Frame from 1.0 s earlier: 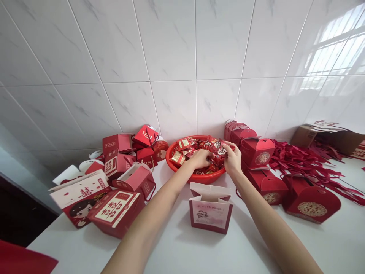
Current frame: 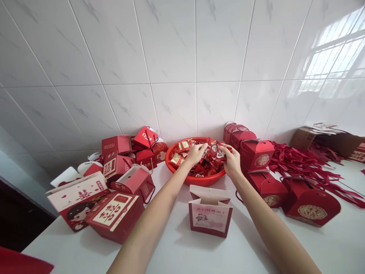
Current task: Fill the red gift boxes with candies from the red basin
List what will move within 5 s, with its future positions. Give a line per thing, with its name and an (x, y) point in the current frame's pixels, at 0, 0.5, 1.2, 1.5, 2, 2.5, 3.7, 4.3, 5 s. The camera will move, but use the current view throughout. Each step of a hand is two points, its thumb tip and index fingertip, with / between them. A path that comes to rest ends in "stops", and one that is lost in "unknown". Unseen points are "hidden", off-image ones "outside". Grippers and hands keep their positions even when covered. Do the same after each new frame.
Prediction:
left hand: (207, 144)/(205, 153) (198, 149)/(203, 148) (209, 171)/(213, 163) (210, 171)/(210, 173) (210, 173)/(211, 175) (208, 167)/(211, 166) (210, 150)/(210, 141) (203, 153)/(204, 147) (203, 159)/(203, 158)

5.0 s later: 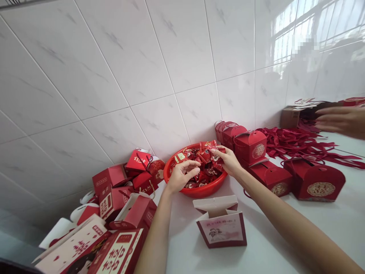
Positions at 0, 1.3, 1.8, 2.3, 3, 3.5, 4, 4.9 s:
pink and red gift bag with wedding couple print: (221, 224) (220, 219) (220, 218) (220, 217) (217, 199) (303, 103) (274, 148) (276, 150)
handful of red-wrapped candies: (209, 158) (213, 185) hidden hidden hidden hidden hidden hidden
left hand: (200, 168)/(201, 166) (215, 215)/(210, 198) (215, 215)/(215, 193) (215, 215)/(216, 194) (204, 185)/(215, 173) (193, 174)/(190, 150) (197, 178)/(199, 164) (159, 187)/(161, 177)
right hand: (210, 149)/(213, 149) (212, 193)/(204, 185) (200, 180)/(208, 185) (200, 180)/(200, 180) (220, 185)/(215, 177) (339, 92)/(329, 93) (277, 138)/(272, 136) (200, 180)/(202, 186)

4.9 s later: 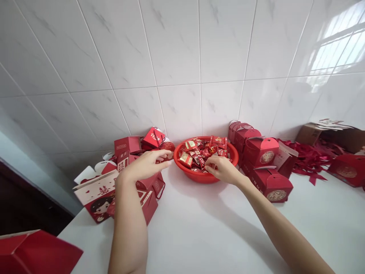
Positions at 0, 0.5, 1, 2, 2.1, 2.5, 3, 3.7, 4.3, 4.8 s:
red double-happiness gift box with white interior: (145, 205) (146, 197) (146, 191) (201, 194) (203, 199) (208, 210) (210, 212) (207, 203) stops
handful of red, white and yellow wrapped candies: hidden hidden hidden hidden hidden hidden hidden hidden (210, 164) (211, 154)
left hand: (174, 161)/(175, 155) (227, 263)/(244, 232) (196, 261)/(217, 224) (188, 187)/(198, 182) (190, 190)/(202, 182) (199, 197)/(212, 187) (193, 200)/(205, 182) (205, 173)/(202, 173) (207, 172)/(207, 170) (208, 155)/(204, 155)

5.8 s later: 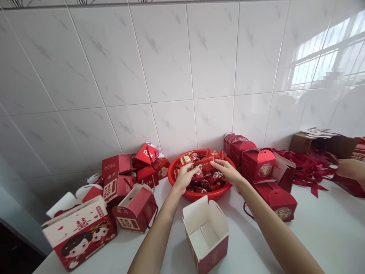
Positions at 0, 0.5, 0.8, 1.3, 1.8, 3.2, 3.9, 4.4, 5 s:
handful of red, white and yellow wrapped candies: (205, 165) (204, 163) (204, 162) (206, 168) (208, 171) (215, 166) stops
left hand: (203, 166)/(200, 170) (200, 165)/(198, 166) (200, 165)/(198, 164) (202, 168)/(200, 165) (203, 168)/(200, 168) (197, 194)/(196, 192) (205, 184)/(201, 184) (198, 165)/(200, 169) (196, 161)/(200, 161)
right hand: (210, 162)/(206, 165) (213, 169)/(212, 161) (212, 165)/(213, 162) (212, 170)/(210, 163) (209, 177)/(212, 168) (209, 166)/(211, 162) (212, 162)/(213, 159) stops

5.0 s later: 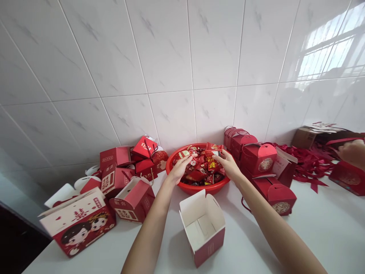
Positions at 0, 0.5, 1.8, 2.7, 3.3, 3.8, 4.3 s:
dark red gift bag with gold pattern: hidden hidden hidden hidden (177, 150) (173, 147) (167, 161)
left hand: (195, 155)/(198, 154) (196, 157)/(199, 155) (188, 162)/(191, 161) (199, 169)/(185, 150) (183, 136)/(172, 133) (169, 162)/(155, 149) (155, 163)/(159, 159)

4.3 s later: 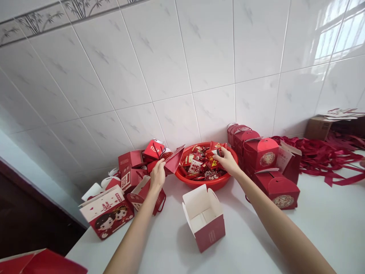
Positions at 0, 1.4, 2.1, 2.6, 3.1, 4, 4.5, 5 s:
dark red gift bag with gold pattern: (173, 161) (165, 176) stops
left hand: (162, 163)/(166, 159) (204, 176)/(198, 178) (209, 180)/(203, 181) (208, 182)/(212, 180) (208, 182)/(215, 179) (201, 157)/(203, 150) (200, 154)/(199, 147) (198, 152)/(199, 149)

